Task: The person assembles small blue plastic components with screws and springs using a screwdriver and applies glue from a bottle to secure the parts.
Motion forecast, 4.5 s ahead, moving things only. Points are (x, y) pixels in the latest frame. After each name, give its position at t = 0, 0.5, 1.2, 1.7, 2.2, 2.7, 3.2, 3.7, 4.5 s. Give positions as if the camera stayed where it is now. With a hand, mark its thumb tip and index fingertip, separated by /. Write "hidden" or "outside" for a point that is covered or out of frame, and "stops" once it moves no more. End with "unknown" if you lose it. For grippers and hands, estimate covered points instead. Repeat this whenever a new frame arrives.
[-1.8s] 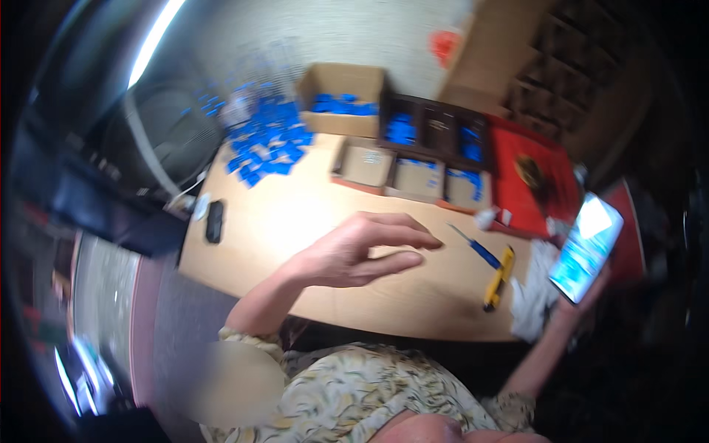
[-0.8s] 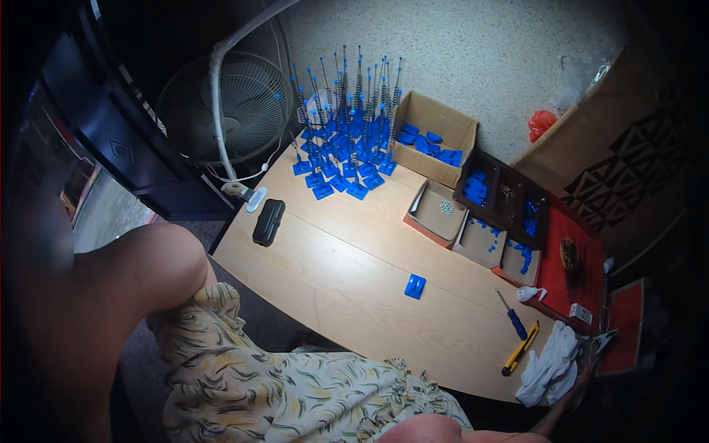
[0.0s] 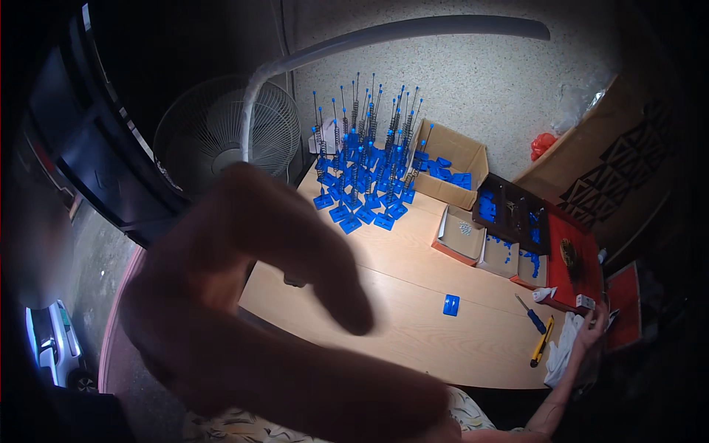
right hand: (592, 312)/(600, 304) (547, 287)/(550, 280) (504, 272)/(506, 266) (505, 275)/(506, 271) (504, 276)/(505, 272) (528, 289)/(530, 280) (521, 363)/(526, 342) (524, 364)/(524, 355) (505, 280)/(498, 291)

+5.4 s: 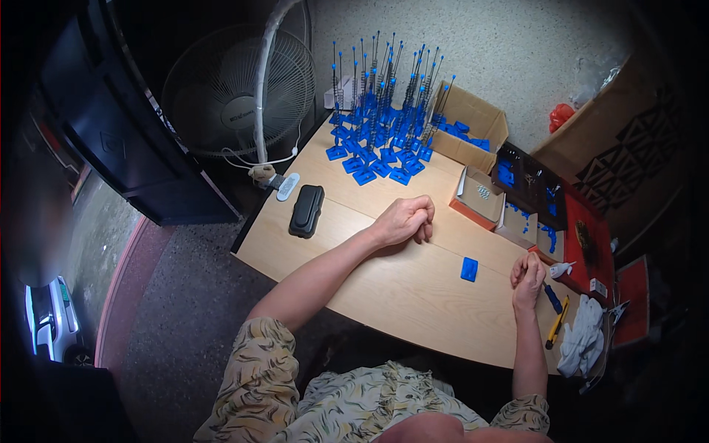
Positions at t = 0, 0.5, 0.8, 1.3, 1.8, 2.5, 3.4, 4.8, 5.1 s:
left hand: (421, 213)/(429, 220) (430, 216)/(434, 229) (426, 215)/(427, 227) (429, 215)/(430, 223) (409, 203)/(416, 213) (424, 211)/(428, 220) (427, 215)/(428, 219) (423, 215)/(421, 217) (424, 216)/(421, 217)
right hand: (532, 252)/(523, 266) (523, 252)/(515, 273) (520, 253)/(515, 273) (517, 251)/(513, 265) (518, 256)/(508, 264) (518, 253)/(508, 274) (433, 168)/(424, 158) (408, 145)/(411, 152) (408, 146)/(412, 154)

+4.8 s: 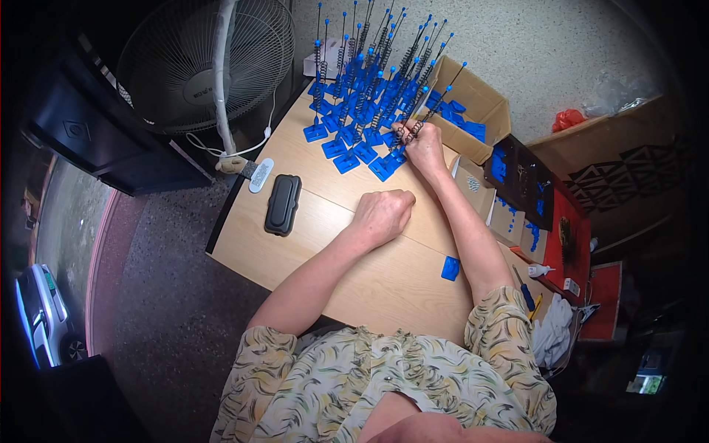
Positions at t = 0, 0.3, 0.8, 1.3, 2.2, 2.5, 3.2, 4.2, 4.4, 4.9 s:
spring rod assembly with blue base and tip: (425, 119) (425, 119) (425, 118) (425, 120) (423, 113) (471, 145) (467, 184) (436, 195) (421, 174) (404, 183)
blue-handled screwdriver: (524, 290) (524, 290) (524, 290) (524, 290) (524, 290) (524, 290) (524, 290) (524, 290) (521, 286) (490, 283)
left hand: (408, 204)/(405, 205) (408, 205)/(405, 205) (409, 204)/(408, 203) (408, 205)/(409, 203) (407, 201)/(408, 199) (416, 185)/(415, 178) (433, 226)/(440, 213) (421, 233)/(426, 224) (418, 219)/(422, 211) (421, 224)/(427, 210)
right hand: (396, 124)/(399, 130) (397, 124)/(400, 132) (397, 128)/(403, 134) (396, 132)/(402, 134) (405, 128)/(408, 127) (440, 166)/(443, 172) (450, 215)/(447, 208) (472, 254)/(476, 240) (524, 297)/(529, 288) (495, 295)/(497, 282)

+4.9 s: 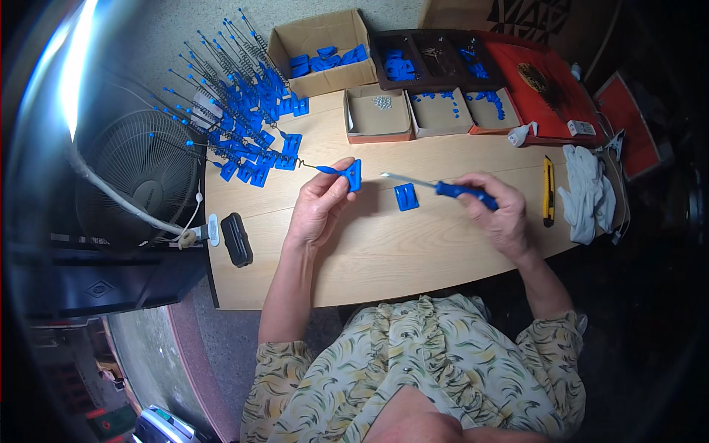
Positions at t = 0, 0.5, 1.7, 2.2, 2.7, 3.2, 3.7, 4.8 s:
spring rod assembly with blue base and tip: (290, 162) (306, 163) (347, 177) (349, 173) (352, 128) (350, 128) (290, 82) hidden
blue-handled screwdriver: (443, 189) (423, 193) (430, 204) (431, 199) (501, 154) hidden hidden (503, 151)
left hand: (345, 179)/(349, 161) (356, 186)/(363, 169) (370, 201)/(379, 189) (372, 194)/(380, 181) (357, 169)/(360, 162) (347, 161)/(338, 145) (342, 164)/(345, 164) (339, 161)/(342, 176)
right hand: (466, 197)/(462, 181) (439, 204)/(439, 187) (436, 215)/(439, 205) (441, 210)/(442, 198) (507, 158)/(510, 148) (345, 125)/(339, 116) (279, 78)/(282, 75) (415, 136)/(422, 145)

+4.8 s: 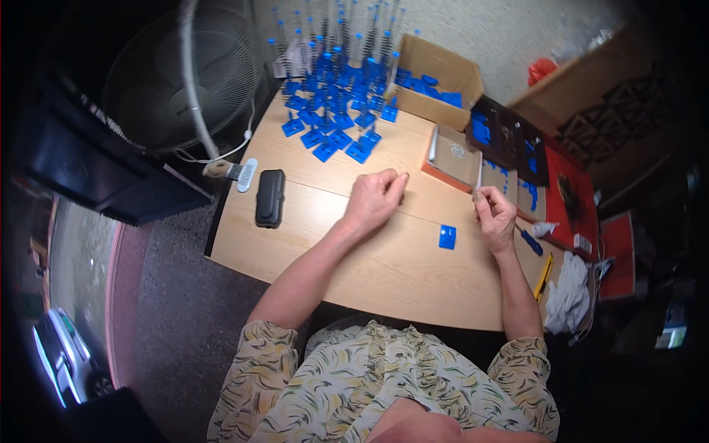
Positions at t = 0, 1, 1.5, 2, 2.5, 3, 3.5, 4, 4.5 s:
left hand: (404, 179)/(396, 192) (424, 195)/(426, 194) (431, 245)/(441, 221) (429, 245)/(438, 222) (430, 246)/(438, 223) (432, 246)/(435, 227) (437, 216)/(437, 212) (477, 183)/(479, 181) (491, 175)/(498, 174)
right hand: (476, 192)/(475, 201) (463, 229)/(465, 221) (447, 250)/(454, 224) (445, 245)/(452, 225) (446, 241)/(449, 230) (446, 242)/(451, 230) (458, 230)/(463, 229) (472, 222)/(473, 219) (461, 225)/(466, 222)

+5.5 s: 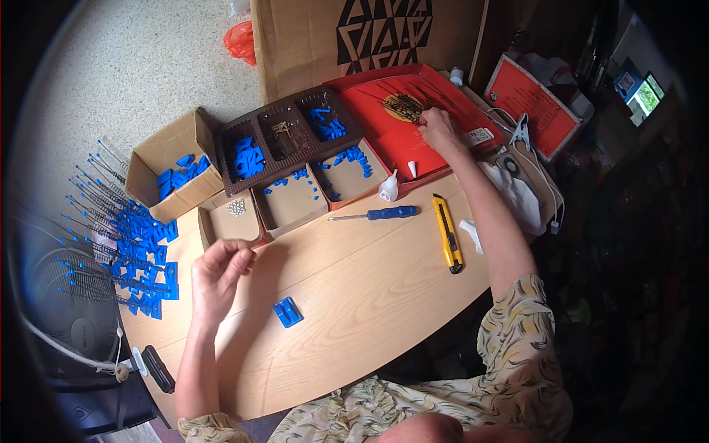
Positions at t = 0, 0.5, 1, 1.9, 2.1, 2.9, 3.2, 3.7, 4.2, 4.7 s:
small blue plastic cap: hidden hidden (311, 234) (303, 230) (298, 228) (308, 236) stops
bare black spring rod: hidden (418, 120) (356, 231) (344, 245) (344, 245) hidden hidden hidden hidden hidden
white glue bottle: (389, 187) (389, 187) (389, 187) (370, 191) (343, 197) (350, 217) stops
left hand: (247, 249)/(250, 243) (291, 230)/(296, 231) (301, 231)/(310, 232) (291, 228)/(303, 232) (285, 226)/(298, 231) (297, 233)/(310, 239) stops
right hand: (421, 127)/(423, 121) (421, 126)/(427, 122) (368, 236)/(374, 231) (363, 203)/(364, 182) (343, 207)/(335, 186) (349, 207)/(347, 220) (349, 207)/(347, 215) stops

